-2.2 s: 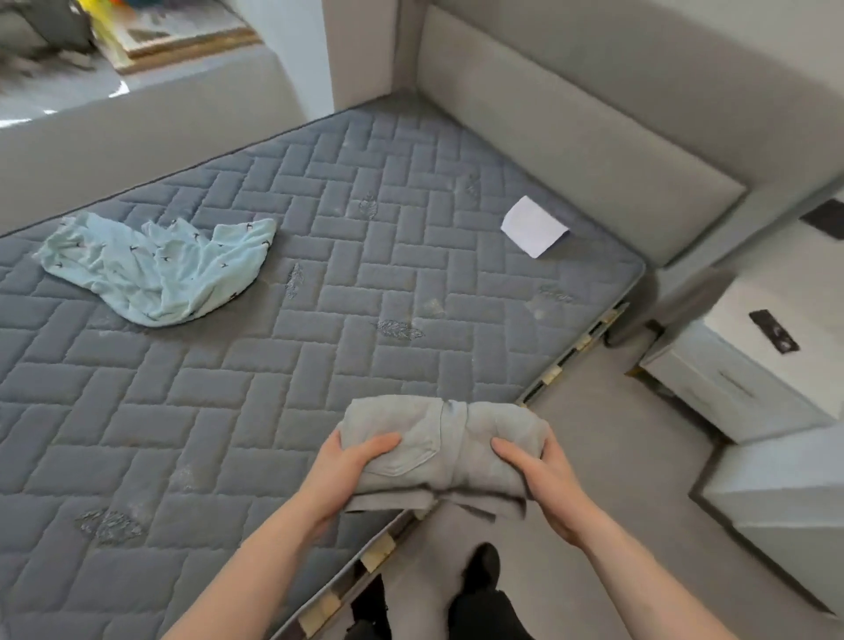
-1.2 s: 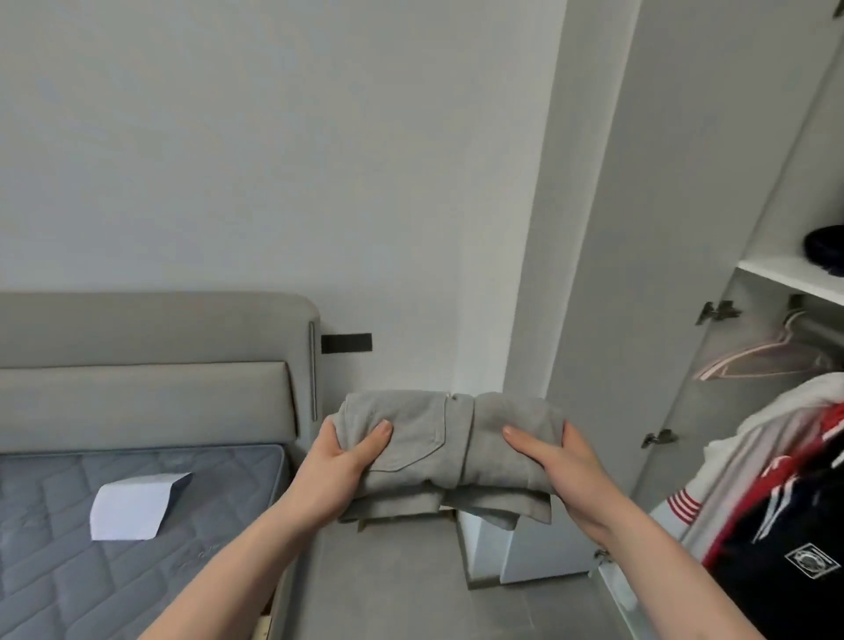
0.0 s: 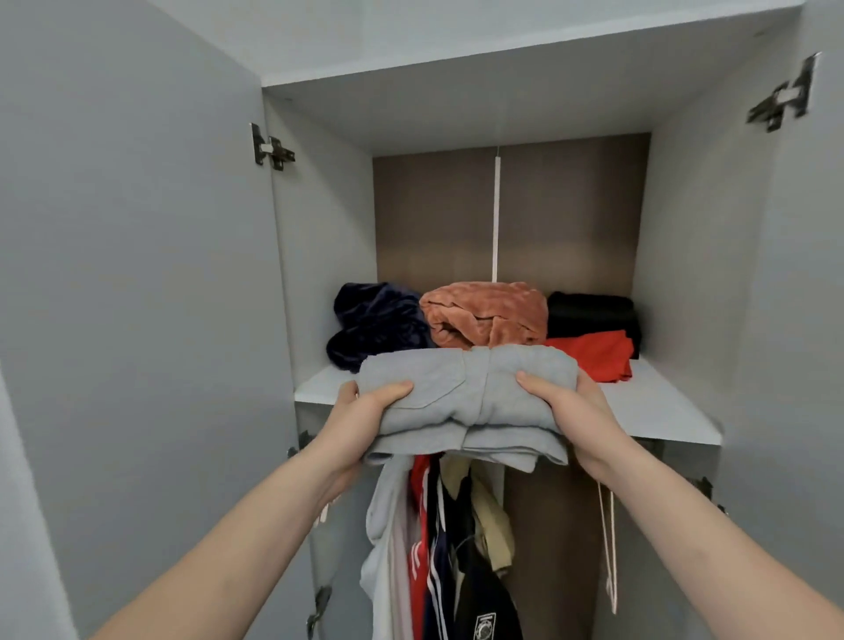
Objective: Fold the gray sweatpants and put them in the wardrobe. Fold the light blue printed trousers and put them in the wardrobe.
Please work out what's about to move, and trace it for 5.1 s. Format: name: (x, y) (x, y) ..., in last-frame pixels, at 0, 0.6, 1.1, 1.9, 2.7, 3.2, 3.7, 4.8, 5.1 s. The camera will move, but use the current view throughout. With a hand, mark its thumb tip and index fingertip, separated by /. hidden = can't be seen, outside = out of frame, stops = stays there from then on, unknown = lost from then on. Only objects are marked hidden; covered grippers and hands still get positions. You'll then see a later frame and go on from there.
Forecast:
gray sweatpants: (468, 400) (575, 312) (591, 307) (593, 335) (590, 333) (601, 337) (603, 338) hidden hidden
left hand: (417, 382)/(391, 381) (544, 293)/(514, 293) (560, 291)/(537, 284) (563, 326)/(540, 314) (572, 338)/(563, 316) (529, 327)/(521, 305) (532, 341)/(523, 310) outside unknown
right hand: (518, 374)/(528, 358) (621, 292)/(626, 289) (628, 289)/(643, 293) (628, 315)/(650, 315) (580, 322)/(598, 316) (575, 325)/(583, 303) (557, 332)/(554, 314) outside unknown

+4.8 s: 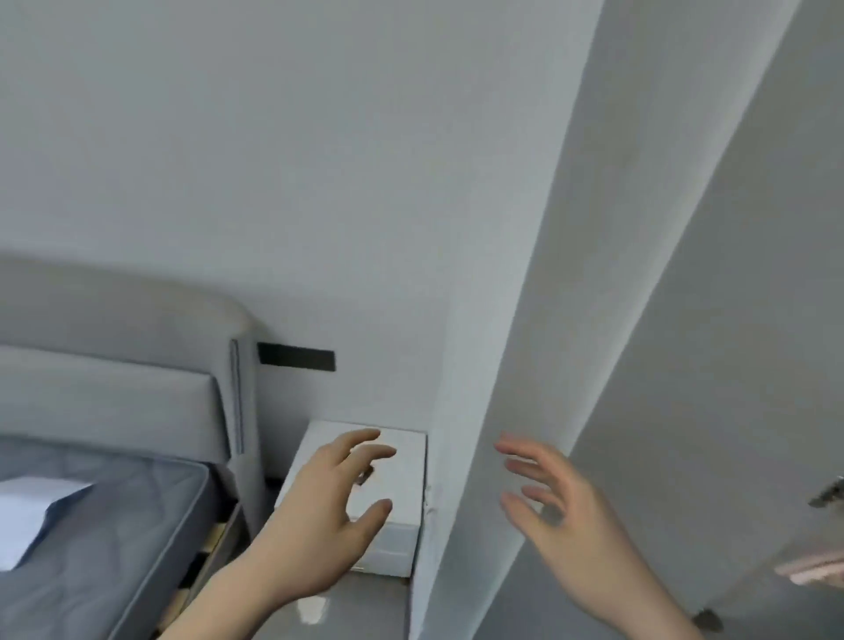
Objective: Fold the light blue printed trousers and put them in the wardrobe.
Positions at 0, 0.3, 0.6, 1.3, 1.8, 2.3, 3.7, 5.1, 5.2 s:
left hand: (385, 503)/(393, 455) outside/(43, 626) outside unknown
right hand: (500, 498)/(492, 450) (250, 551)/(220, 513) outside unknown

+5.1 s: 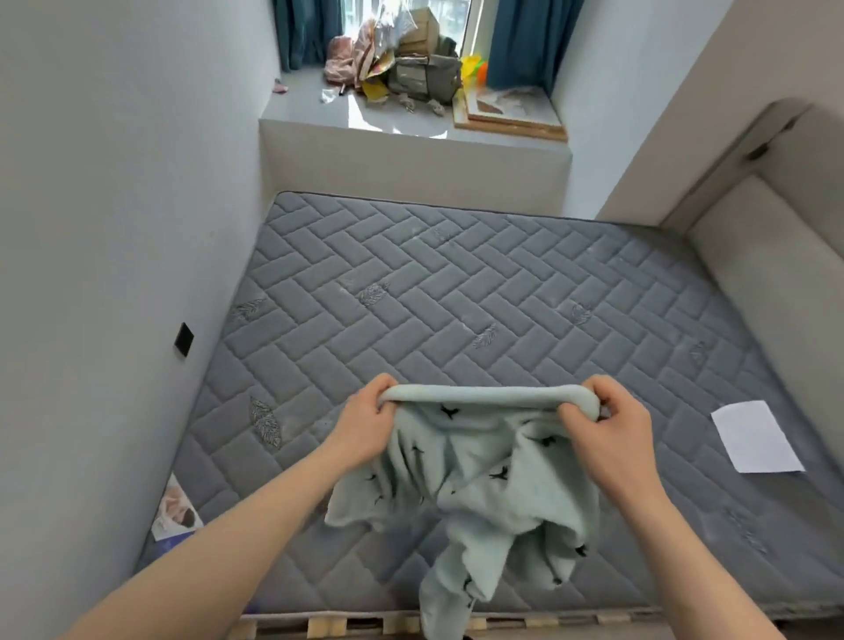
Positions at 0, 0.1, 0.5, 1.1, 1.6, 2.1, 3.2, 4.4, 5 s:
light blue printed trousers: (475, 475) (467, 462) (439, 425) (454, 374) (467, 530) (415, 512) (396, 458) (440, 279) outside
left hand: (389, 403)/(399, 409) (409, 360)/(417, 371) (506, 279)/(512, 294) (459, 202)/(440, 184) (426, 474)/(429, 477) (486, 369)/(489, 375) (442, 288)/(447, 305) (322, 105)/(321, 107) outside
right hand: (564, 409)/(584, 420) (616, 404)/(631, 416) (544, 454)/(585, 403) (507, 429)/(496, 424) (490, 426)/(480, 434) (441, 503)/(470, 469) (419, 421)/(435, 424) (609, 146)/(593, 138) outside

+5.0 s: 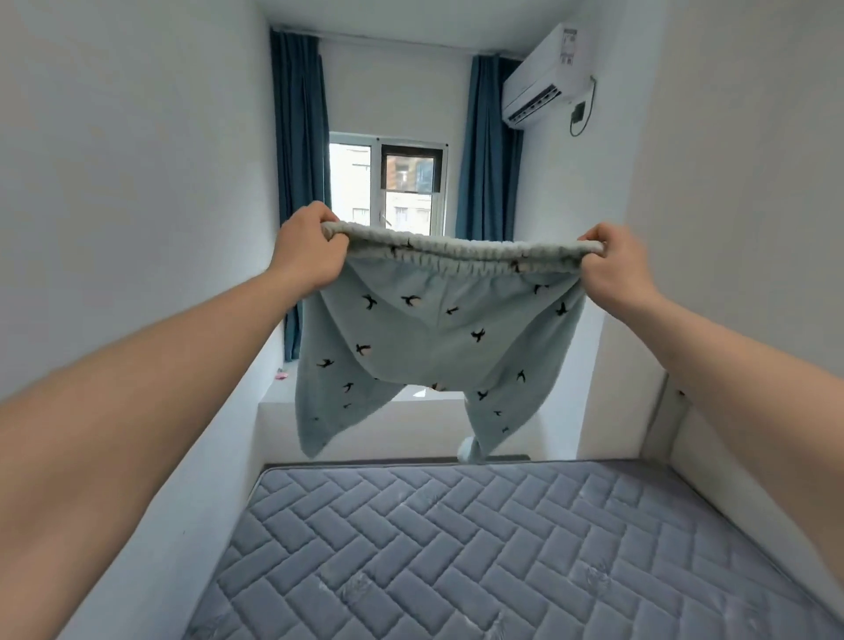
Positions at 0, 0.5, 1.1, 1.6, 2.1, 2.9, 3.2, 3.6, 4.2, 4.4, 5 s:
light blue printed trousers: (435, 337) outside outside outside outside outside outside outside outside outside outside
left hand: (334, 228)/(336, 224) outside outside outside outside outside outside outside outside outside outside
right hand: (601, 257)/(579, 251) outside outside outside outside outside outside outside (459, 620)/(458, 622) (502, 614)/(502, 616) (449, 590)/(456, 585)

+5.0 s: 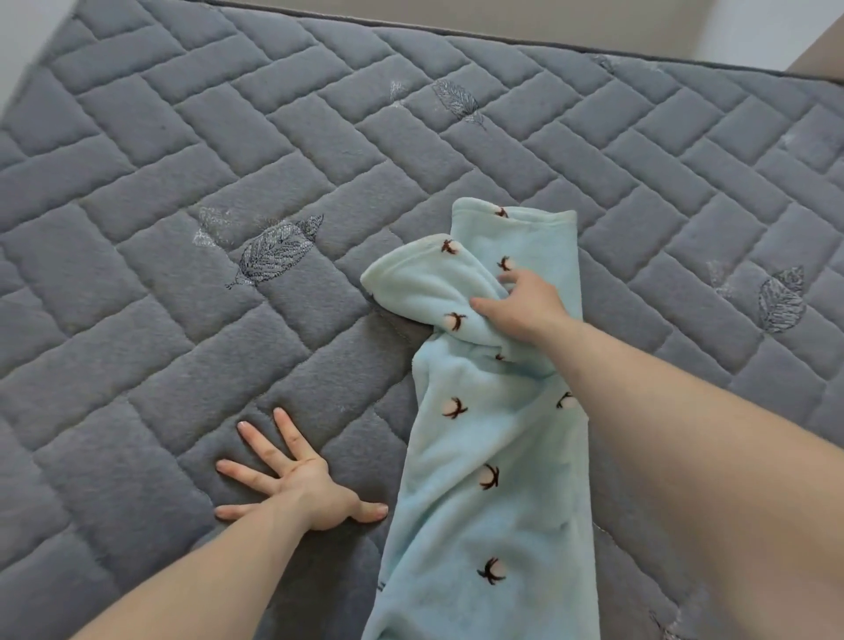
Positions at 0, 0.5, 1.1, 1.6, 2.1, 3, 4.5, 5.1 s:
light blue printed trousers: (494, 442) (503, 423) (498, 467) outside outside outside outside outside
left hand: (400, 510)/(267, 418) (399, 509)/(267, 415) (394, 519)/(266, 419) (352, 555)/(282, 450) outside (473, 618)/(417, 516) outside outside
right hand: (476, 293)/(494, 280) (539, 252)/(584, 262) (548, 260)/(553, 243) (598, 450)/(585, 456) outside outside outside outside

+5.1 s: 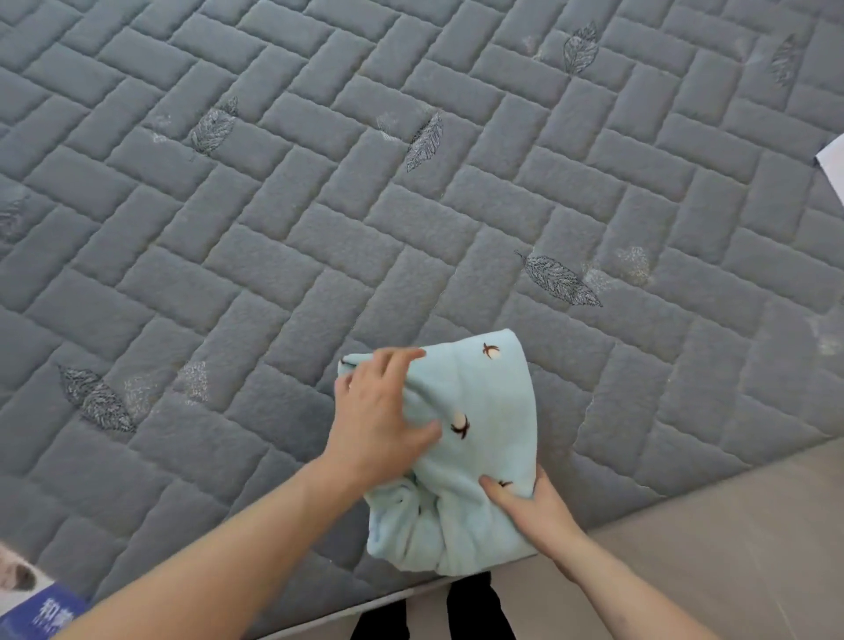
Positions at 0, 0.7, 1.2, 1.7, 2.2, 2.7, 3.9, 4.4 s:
light blue printed trousers: (451, 455) (438, 444) (437, 449) (452, 450) (434, 456) (417, 475) (498, 508) (487, 514)
left hand: (441, 419)/(426, 350) (388, 400)/(348, 401) (389, 439)/(377, 429) (417, 369)/(382, 320) (422, 409)/(401, 396) (378, 445)/(366, 425) (525, 583)/(537, 509) (492, 562)/(466, 527)
right hand: (475, 486)/(500, 466) (498, 449)/(507, 424) (450, 375)/(447, 384) (522, 491)/(563, 501) (479, 476)/(496, 476) (480, 486)/(548, 468) (523, 494)/(534, 492) (523, 501)/(516, 507)

